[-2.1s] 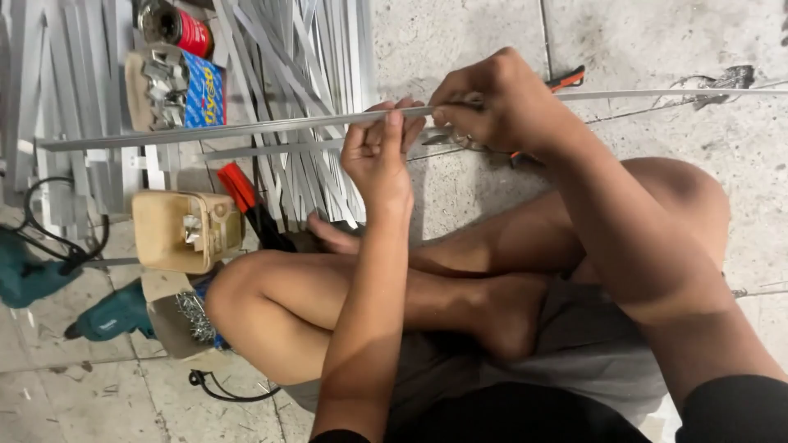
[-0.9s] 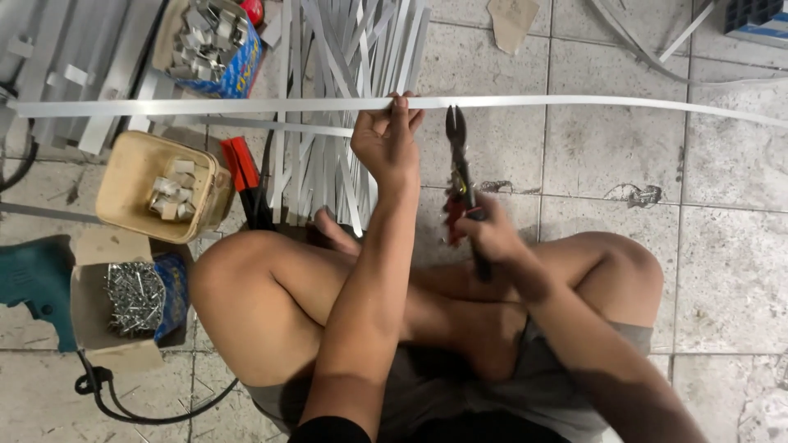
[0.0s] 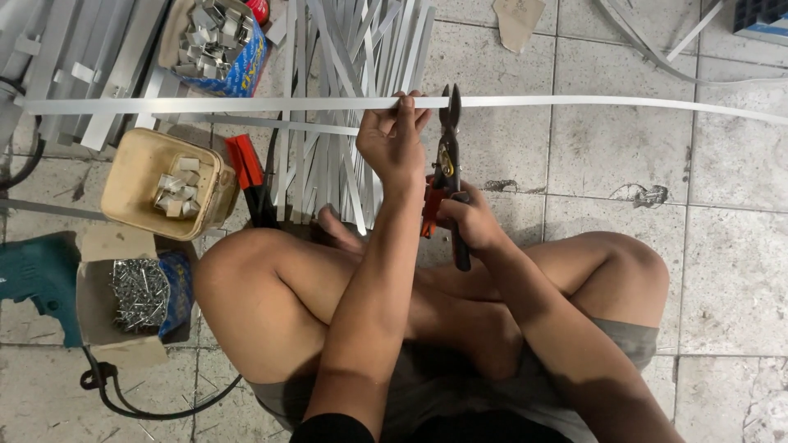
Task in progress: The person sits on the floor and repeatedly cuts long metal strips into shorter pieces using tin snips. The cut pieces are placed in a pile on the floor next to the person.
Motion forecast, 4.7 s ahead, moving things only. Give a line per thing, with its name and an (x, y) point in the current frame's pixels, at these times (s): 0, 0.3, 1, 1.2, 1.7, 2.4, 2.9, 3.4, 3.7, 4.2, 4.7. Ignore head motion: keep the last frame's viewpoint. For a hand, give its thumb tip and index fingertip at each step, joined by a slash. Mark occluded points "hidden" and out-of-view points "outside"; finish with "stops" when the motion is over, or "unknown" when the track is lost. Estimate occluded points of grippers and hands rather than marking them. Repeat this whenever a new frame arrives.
tin snips with orange and black handles: (448, 172) (445, 170) (477, 159) (499, 137) (509, 157) (494, 209) stops
long metal strip: (474, 101) (475, 102) (611, 115) (611, 115) (611, 115) (611, 115) (611, 115) (611, 115) (611, 115) (605, 123) (624, 145)
short metal strip: (234, 106) (234, 108) (240, 102) (305, 35) (351, 56) (363, 62) (161, 72) (161, 113) (206, 78) (112, 103) (276, 124)
short metal strip: (283, 124) (283, 124) (283, 124) (283, 124) (283, 124) (283, 124) (407, 117) outside (378, 91) hidden hidden
left hand: (407, 99)/(404, 96) (406, 101)/(404, 97) (411, 98)/(407, 95) (417, 102)/(411, 99) (320, 171)/(317, 176) (322, 169)/(334, 171) (219, 113)/(211, 98) (200, 125)/(188, 110) (278, 118)/(268, 114) (333, 117)/(330, 110) (425, 178)/(424, 171)
right hand: (430, 209)/(424, 194) (430, 210)/(423, 193) (443, 194)/(447, 191) (472, 178)/(474, 154) (510, 179)/(514, 150) (439, 168)/(435, 130) (496, 124)/(487, 120) (435, 173)/(420, 184) (391, 210)/(391, 189) (571, 140)/(574, 113) (565, 130)/(564, 129)

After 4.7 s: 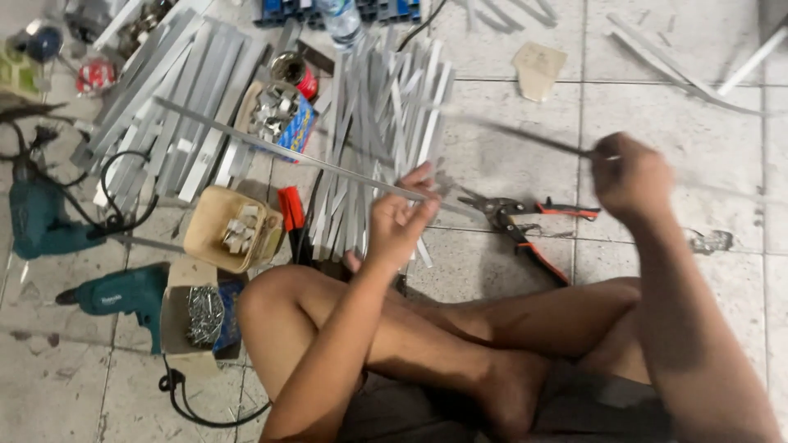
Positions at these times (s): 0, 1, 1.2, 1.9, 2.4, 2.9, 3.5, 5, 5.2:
long metal strip: (640, 167) (476, 211) (466, 214) (434, 230) (450, 242) (440, 244) (443, 242) (435, 242) (435, 240)
short metal strip: (308, 160) (299, 186) (303, 177) (314, 181) (333, 182) (340, 189) (347, 191) (360, 192) (360, 189)
left hand: (433, 202)/(433, 196) (419, 199)/(416, 192) (420, 197)/(416, 190) (320, 180)/(284, 164) (245, 162)/(192, 161) (250, 161)/(201, 155) (254, 160)/(213, 157) (246, 158)/(213, 146) (248, 161)/(218, 145)
right hand: (594, 157)/(594, 155) (476, 201)/(472, 206) (471, 207)/(462, 204) (461, 217)/(456, 208) (472, 224)/(454, 205) (476, 228)/(453, 214) (475, 229)/(454, 217) (482, 225)/(467, 220) (487, 227)/(468, 219)

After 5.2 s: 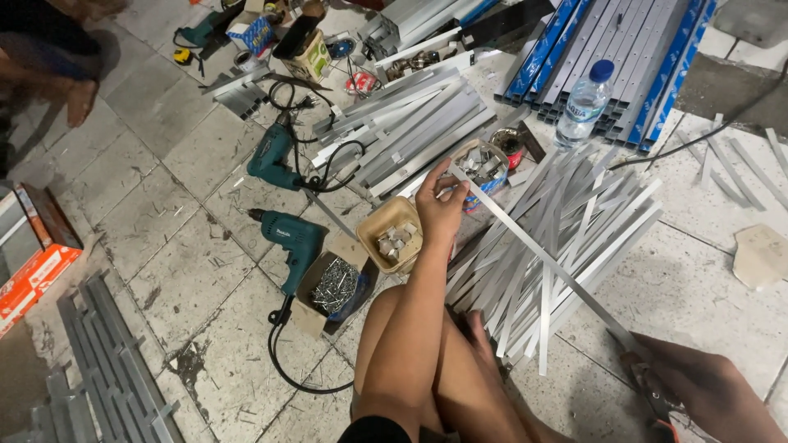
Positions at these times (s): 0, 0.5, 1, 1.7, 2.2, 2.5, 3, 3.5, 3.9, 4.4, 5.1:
tin snips with orange and black handles: (656, 396) (656, 396) (656, 396) (656, 396) (656, 396) (656, 396) (656, 396) (656, 396) (656, 396) (656, 396) (691, 413)
long metal strip: (640, 347) (647, 357) (646, 354) (646, 349) (658, 352) (655, 342) (675, 343) (662, 353) (674, 349) (711, 365) (698, 323)
short metal strip: (544, 256) (545, 258) (537, 251) (540, 249) (545, 252) (536, 244) (535, 241) (534, 249) (539, 243) (524, 233) (484, 221)
left hand: (466, 184)/(451, 161) (469, 184)/(452, 160) (467, 181)/(446, 156) (461, 178)/(441, 157) (463, 180)/(443, 158) (461, 176)/(439, 154) (456, 174)/(437, 155) (454, 178)/(433, 159) (525, 233)/(515, 229) (640, 322)/(634, 313) (631, 295)/(627, 286)
right hand: (656, 366)/(635, 345) (654, 362)/(631, 349) (654, 367)/(634, 341) (667, 369)/(660, 366) (667, 364)/(665, 366) (666, 360)/(665, 362) (667, 364)/(660, 354) (665, 373)/(659, 365) (665, 355)/(664, 348) (663, 344)/(664, 341) outside/(727, 414)

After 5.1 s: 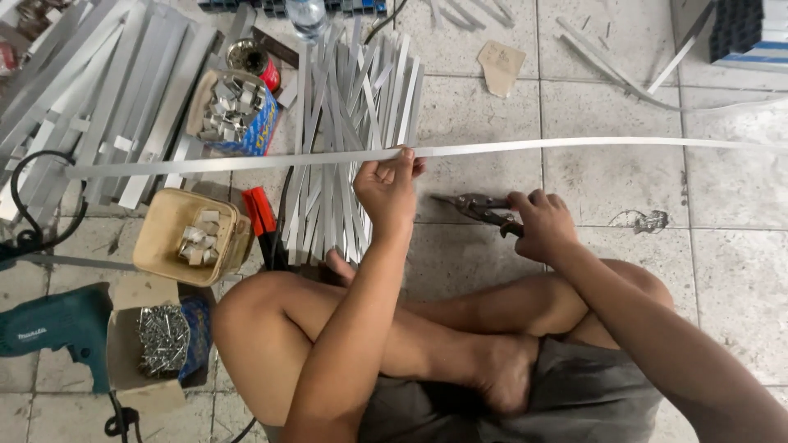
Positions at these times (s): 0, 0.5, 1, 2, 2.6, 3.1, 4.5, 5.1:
tin snips with orange and black handles: (495, 212) (452, 223) (443, 225) (429, 220) (485, 214) stops
long metal strip: (456, 149) (456, 141) (456, 144) (453, 149) (576, 160) (576, 160) (553, 173) (518, 158)
short metal strip: (246, 162) (242, 154) (249, 156) (249, 161) (336, 91) (354, 108) (335, 176) (306, 149)
left hand: (409, 154)/(403, 149) (406, 144)/(402, 139) (407, 147)/(402, 142) (408, 151)/(403, 146) (407, 187)/(400, 191) (364, 204)/(362, 209) (452, 171)/(445, 164) (441, 166)/(439, 161)
right hand: (512, 239)/(511, 198) (445, 278)/(440, 244) (432, 283)/(426, 253) (414, 264)/(414, 235) (516, 236)/(503, 193) (498, 211)/(502, 168) (479, 170)/(469, 164) (491, 165)/(491, 164)

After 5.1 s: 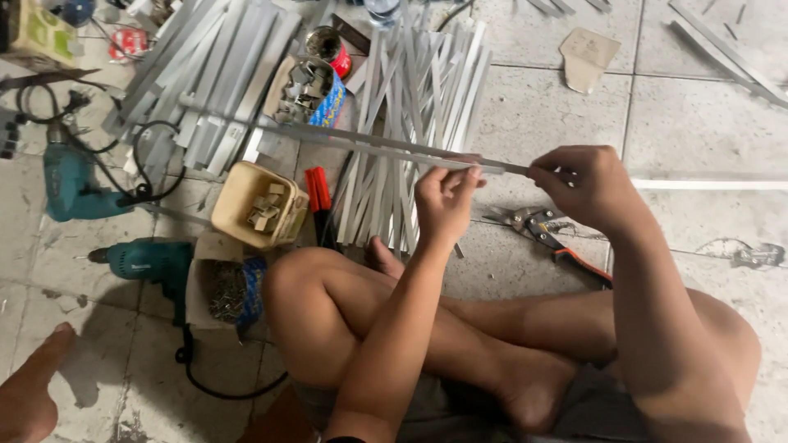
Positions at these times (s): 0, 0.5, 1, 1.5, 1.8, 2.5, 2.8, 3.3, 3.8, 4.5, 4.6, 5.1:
long metal strip: (554, 174) (553, 185) (505, 180) (488, 182) (472, 181) (466, 180) (471, 182) (486, 178) (491, 181) (515, 174) stops
short metal strip: (339, 143) (352, 156) (359, 138) (375, 142) (375, 146) (382, 147) (381, 146) (390, 142) stops
left hand: (475, 171)/(475, 166) (488, 176)/(486, 171) (465, 167)/(458, 155) (284, 115)/(234, 104) (296, 122)/(231, 114) (288, 119)/(246, 105) (283, 119)/(245, 109) (277, 115)/(241, 109) (279, 115)/(245, 108) stops
right hand: (533, 176)/(534, 174) (523, 182)/(514, 173) (512, 185)/(508, 172) (521, 184)/(510, 171) (531, 192)/(502, 172) (529, 195)/(499, 173) (528, 197)/(496, 174) (535, 184)/(530, 172) (545, 191)/(535, 174) (548, 183)/(536, 171) stops

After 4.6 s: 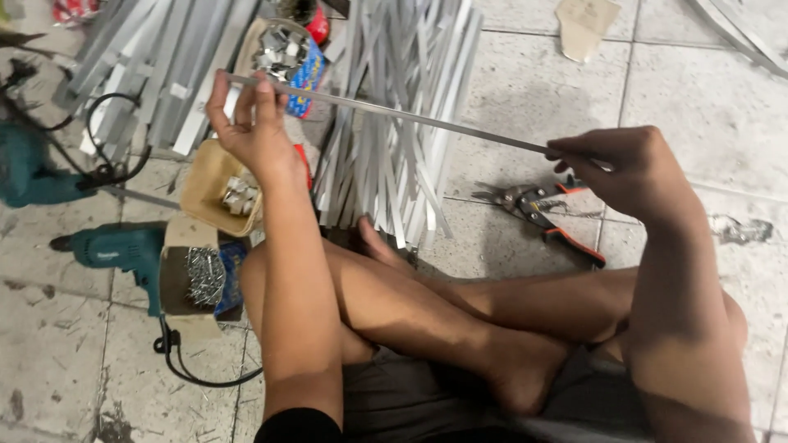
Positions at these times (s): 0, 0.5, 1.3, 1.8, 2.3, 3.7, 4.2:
long metal strip: (542, 150) (544, 150) (539, 149) (537, 151) (532, 154) (529, 153) (517, 162)
short metal strip: (394, 113) (393, 113) (394, 111) (393, 116) (391, 120) (397, 120) (377, 140)
left hand: (267, 82)/(222, 75) (269, 85)/(222, 76) (265, 83)/(218, 73) (254, 81)/(217, 78) (252, 82)/(216, 78) (258, 90)/(225, 82) (428, 146)/(426, 150)
right hand: (566, 160)/(552, 146) (566, 159)/(553, 145) (563, 162)/(550, 146) (560, 163)/(549, 148) (558, 166)/(547, 151) (555, 164)/(542, 151) (539, 175)/(524, 156)

